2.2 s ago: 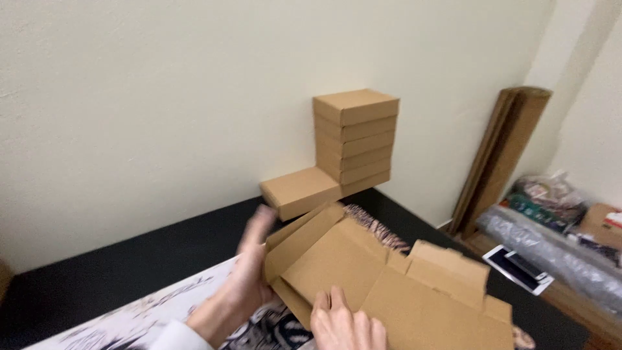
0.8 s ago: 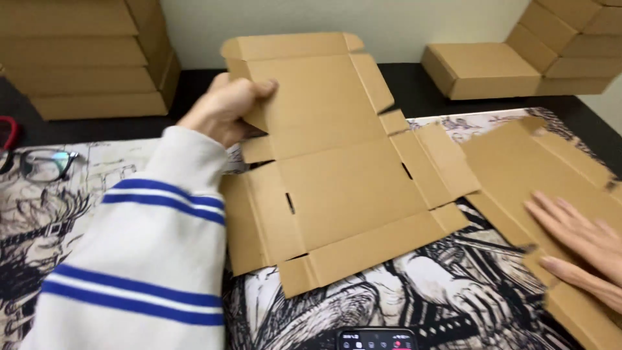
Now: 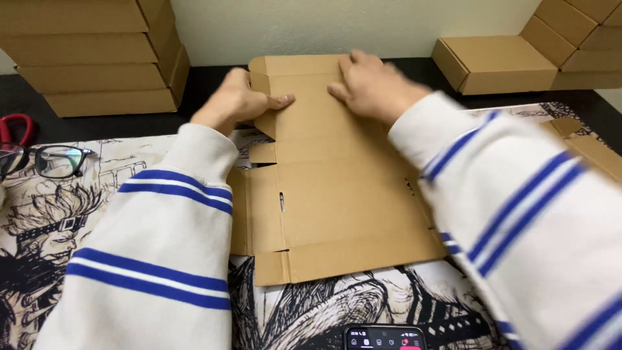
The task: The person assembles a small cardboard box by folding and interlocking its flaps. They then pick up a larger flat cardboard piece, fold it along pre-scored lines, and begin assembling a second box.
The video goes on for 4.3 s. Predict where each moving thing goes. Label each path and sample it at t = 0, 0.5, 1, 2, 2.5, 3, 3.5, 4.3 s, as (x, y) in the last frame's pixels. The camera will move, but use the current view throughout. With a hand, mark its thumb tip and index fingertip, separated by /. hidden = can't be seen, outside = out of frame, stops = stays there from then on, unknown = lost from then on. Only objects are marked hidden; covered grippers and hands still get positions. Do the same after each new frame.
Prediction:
left hand: (294, 97)/(268, 84) (354, 68)/(329, 69) (319, 96)/(290, 79) (303, 87)/(287, 89) (303, 88)/(286, 85) (303, 88)/(287, 90) (303, 89)/(289, 88) outside
right hand: (329, 87)/(347, 73) (330, 94)/(344, 77) (347, 79)/(355, 80) (368, 75)/(366, 83) (363, 75)/(359, 78) (362, 74)/(361, 86) (357, 73)/(360, 78) (362, 75)/(364, 87)

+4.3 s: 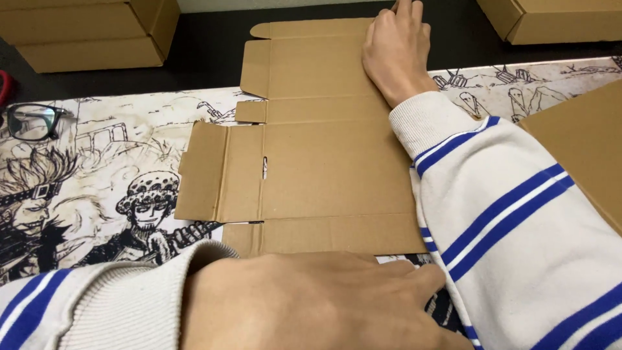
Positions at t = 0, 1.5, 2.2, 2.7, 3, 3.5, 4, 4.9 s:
left hand: outside (314, 38)/(290, 26) outside/(292, 8) (272, 3)/(294, 12) outside outside (295, 7)/(284, 17) (312, 43)/(290, 29)
right hand: (382, 21)/(384, 37) (373, 16)/(381, 22) (309, 36)/(306, 39) (264, 40)/(264, 34) (268, 33)/(263, 26) (281, 94)/(275, 49) (304, 113)/(317, 73) (370, 204)/(350, 140)

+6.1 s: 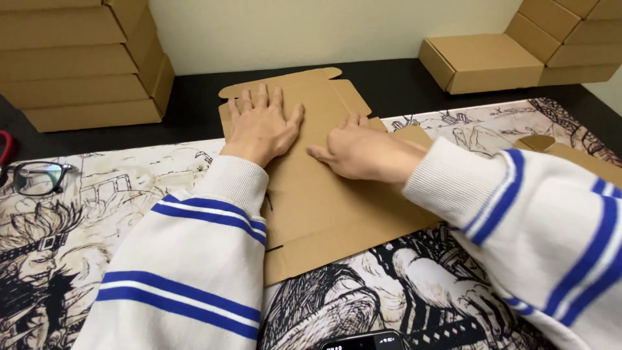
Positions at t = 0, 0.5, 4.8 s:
flat die-cut cardboard box blank: (321, 170) (304, 172) (307, 153)
left hand: (302, 105)/(277, 86) (306, 117)/(254, 93) (317, 112)/(303, 92)
right hand: (311, 150)/(338, 135) (309, 144)/(316, 135) unknown

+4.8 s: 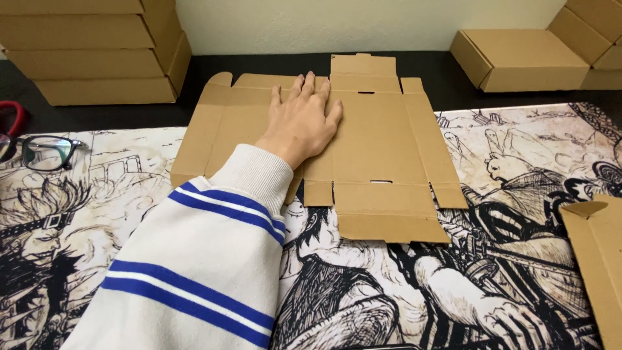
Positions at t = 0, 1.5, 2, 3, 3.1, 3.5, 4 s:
flat die-cut cardboard box blank: (326, 144) (311, 165) (307, 161) (307, 165) (305, 159) (302, 149) (310, 141)
left hand: (340, 101)/(326, 79) (343, 101)/(335, 92) (364, 114)/(355, 88) (368, 147)/(344, 91) (360, 184)/(337, 106) (347, 193)/(333, 115) (350, 183)/(342, 111)

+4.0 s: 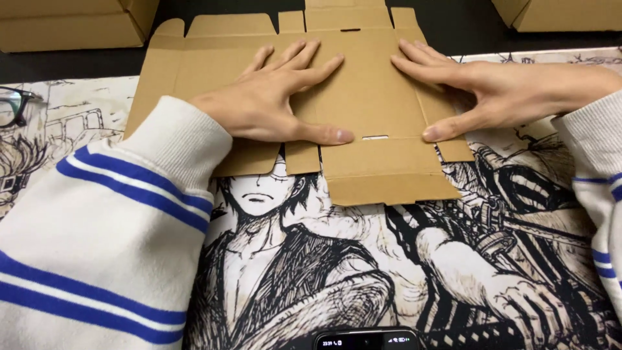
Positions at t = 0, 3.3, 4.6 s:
flat die-cut cardboard box blank: (303, 92) (302, 96) (338, 112)
left hand: (347, 141)/(342, 56) (346, 144)/(343, 61) (374, 164)/(379, 79)

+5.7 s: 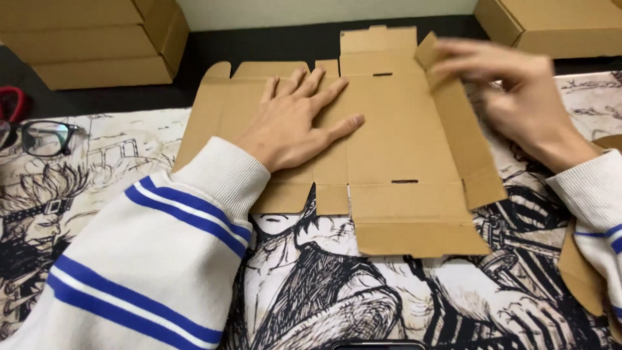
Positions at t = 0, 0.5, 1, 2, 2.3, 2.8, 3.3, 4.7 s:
flat die-cut cardboard box blank: (335, 138) (328, 42) (350, 133) (344, 151) (345, 146) (343, 140) stops
left hand: (362, 117)/(346, 77) (260, 7)/(245, 6) outside/(255, 16) (372, 104)/(366, 95) (374, 101)/(369, 82) (367, 93)/(363, 64) (370, 61)/(371, 65) (381, 92)/(372, 61)
right hand: (471, 81)/(437, 73) outside/(546, 5) (460, 99)/(494, 126) (428, 84)/(450, 94) (428, 77)/(448, 87) (424, 74)/(449, 82) (424, 70)/(450, 88) (378, 67)/(388, 78)

